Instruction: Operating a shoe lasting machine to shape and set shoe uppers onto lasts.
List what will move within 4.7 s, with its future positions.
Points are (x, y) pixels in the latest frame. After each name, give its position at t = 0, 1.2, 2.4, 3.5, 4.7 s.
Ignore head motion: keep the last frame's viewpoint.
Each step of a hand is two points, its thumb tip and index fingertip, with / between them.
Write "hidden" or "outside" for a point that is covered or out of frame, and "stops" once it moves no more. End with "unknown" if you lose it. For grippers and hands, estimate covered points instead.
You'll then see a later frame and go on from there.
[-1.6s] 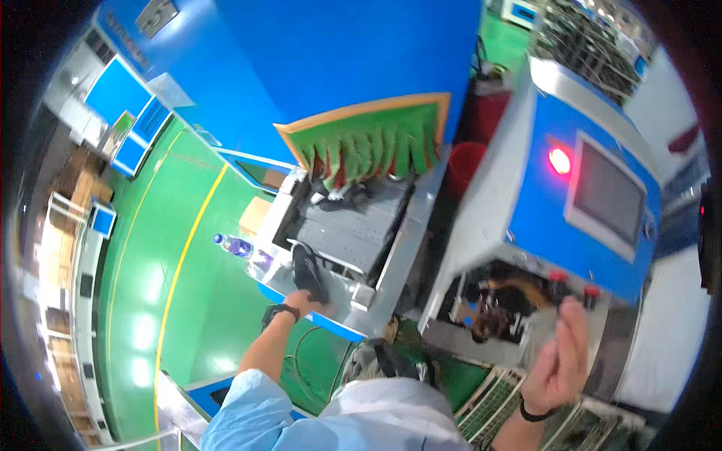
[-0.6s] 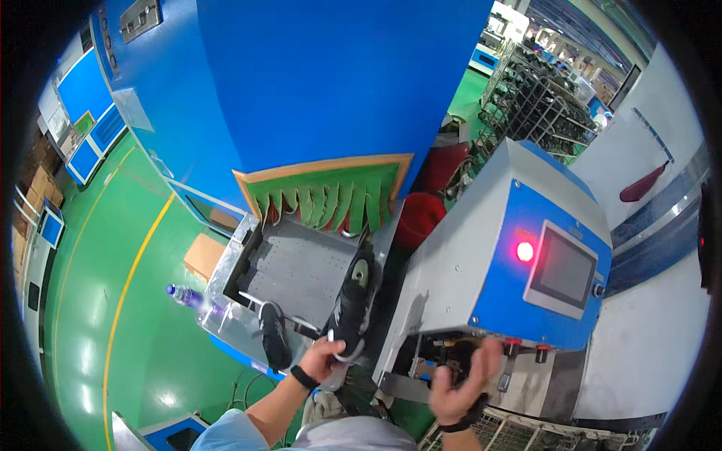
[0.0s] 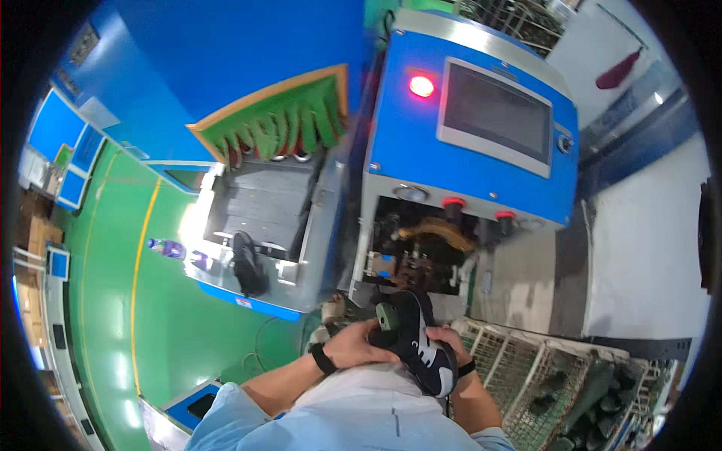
black sneaker with white trim: (247, 264) (247, 264) (247, 264) (247, 264) outside
black sneaker with white trim: (416, 341) (429, 272) (399, 354) (321, 316) hidden
green shoe last: (387, 317) hidden (417, 282) (541, 413) hidden
left hand: (394, 352)/(391, 328) (394, 287)/(393, 297) (374, 334)/(379, 336) (285, 316)/(282, 309) outside
right hand: (428, 333)/(410, 322) (434, 268)/(453, 237) (407, 300)/(416, 284) (525, 418)/(530, 420) (355, 318)/(354, 307)

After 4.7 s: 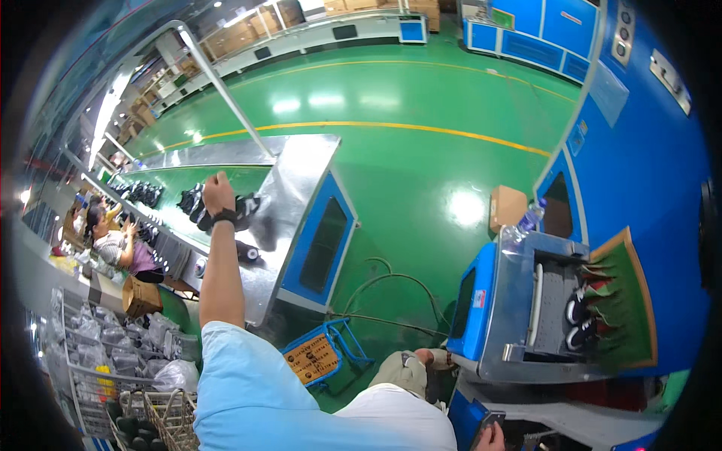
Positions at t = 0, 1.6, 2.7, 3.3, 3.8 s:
right hand: (490, 429)/(495, 423) (444, 420)/(439, 410) (474, 444)/(488, 428) unknown

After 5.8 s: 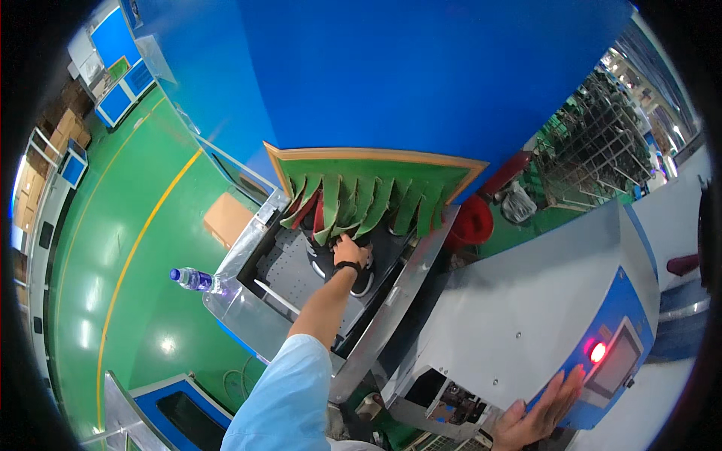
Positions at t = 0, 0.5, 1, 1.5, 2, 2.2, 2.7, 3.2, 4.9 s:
pair of black sneakers: (344, 262) (338, 246) (350, 275) outside outside outside outside outside hidden
left hand: (370, 248)/(348, 236) (337, 231)/(328, 219) (340, 284)/(343, 269) (330, 447)/(347, 445) outside outside outside outside outside
right hand: (528, 397)/(566, 369) (528, 405)/(567, 374) (522, 394)/(557, 367) (435, 439)/(429, 418) outside outside outside (341, 422)/(342, 414) unknown

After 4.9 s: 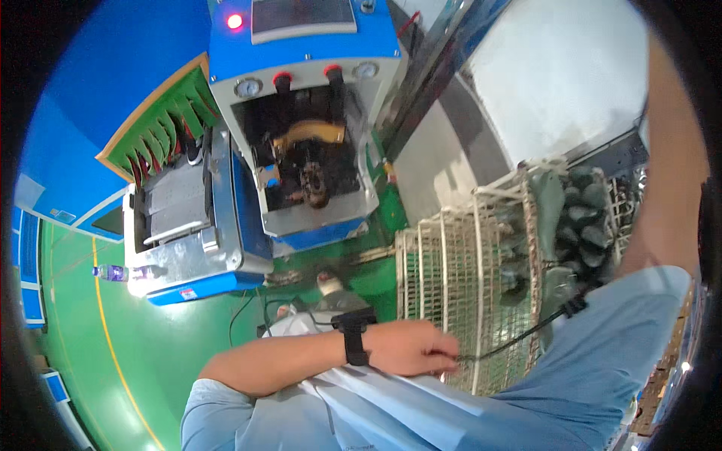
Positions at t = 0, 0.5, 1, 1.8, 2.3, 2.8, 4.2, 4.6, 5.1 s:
black sneaker with white trim: (194, 149) (194, 149) (194, 149) (194, 149) (194, 149) (176, 149) (278, 136) (320, 163) (296, 147)
left hand: (447, 376)/(445, 373) (441, 386)/(446, 377) (244, 240)/(253, 243) (263, 315)/(266, 319) (230, 272)/(234, 277) (208, 177)/(204, 181) (290, 209)/(284, 221) (283, 204)/(291, 211) (261, 246)/(265, 246)

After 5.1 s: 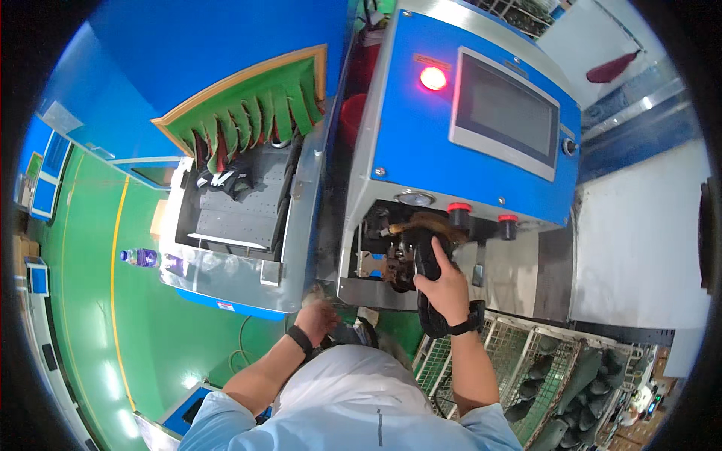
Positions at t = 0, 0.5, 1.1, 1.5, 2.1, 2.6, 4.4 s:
black sneaker with white trim: (431, 282) (428, 269) (433, 257) (419, 261) (354, 340) (362, 346) (224, 265)
green shoe last: hidden hidden hidden hidden (409, 289) (461, 354) hidden
left hand: (327, 302)/(331, 304) (354, 300)/(359, 308) (453, 281)/(436, 251) (443, 264)/(436, 257) (365, 335)/(362, 338) (378, 364)/(370, 350) (290, 351)/(289, 348)
right hand: (418, 280)/(439, 239) (418, 259)/(447, 231) (430, 282)/(443, 270) (391, 296)/(428, 287) (400, 316)/(414, 299) (445, 375)/(474, 360) (429, 356)/(429, 352)

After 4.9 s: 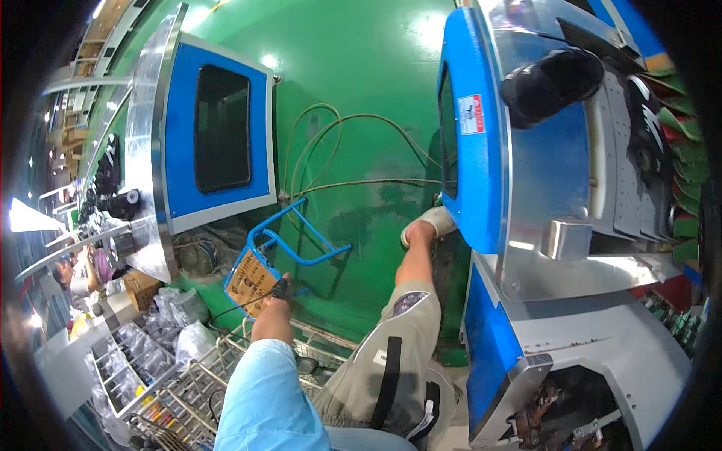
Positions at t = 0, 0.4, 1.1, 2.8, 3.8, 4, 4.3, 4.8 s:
black sneaker on a green last: (649, 141) (649, 141) (649, 141) hidden (450, 288) (438, 292) (466, 409) outside
blue metal stool with cardboard seat: (259, 276) (403, 272) (401, 222) hidden hidden hidden hidden hidden
left hand: (301, 289)/(289, 278) (432, 307)/(429, 301) (430, 237)/(423, 232) unknown
right hand: (432, 230)/(449, 216) (524, 220)/(533, 220) (410, 395)/(401, 395) (456, 360)/(462, 355) (422, 399)/(467, 385) (427, 388)/(450, 366) outside unknown

